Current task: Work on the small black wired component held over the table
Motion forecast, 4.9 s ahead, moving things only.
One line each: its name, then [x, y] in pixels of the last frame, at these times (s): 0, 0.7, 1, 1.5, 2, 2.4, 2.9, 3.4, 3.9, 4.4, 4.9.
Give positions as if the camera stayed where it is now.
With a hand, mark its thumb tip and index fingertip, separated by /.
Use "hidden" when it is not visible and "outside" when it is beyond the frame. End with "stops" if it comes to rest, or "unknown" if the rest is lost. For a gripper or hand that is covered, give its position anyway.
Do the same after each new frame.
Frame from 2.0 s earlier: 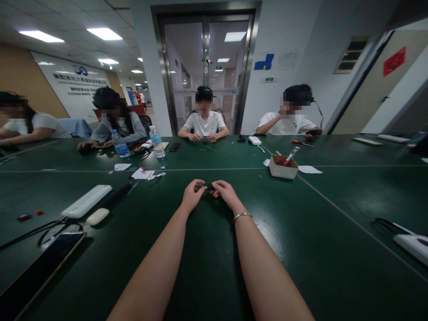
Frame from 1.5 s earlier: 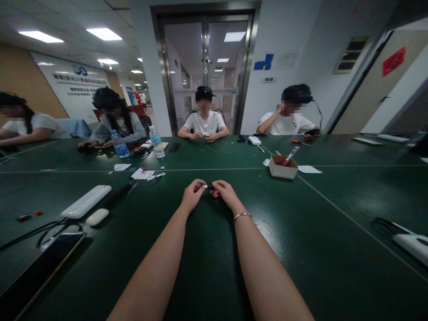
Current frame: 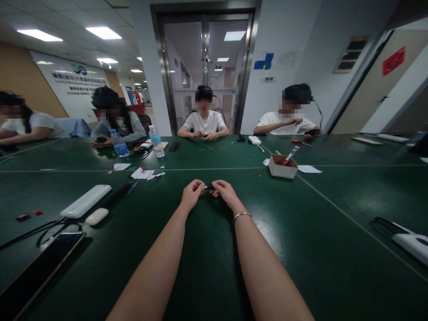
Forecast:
left hand: [204, 185]/[204, 185] [205, 186]/[205, 185] [204, 188]/[205, 186] [205, 187]/[205, 186] [203, 184]/[202, 187] [204, 185]/[203, 190] [204, 184]/[203, 191] [203, 183]/[203, 193] stops

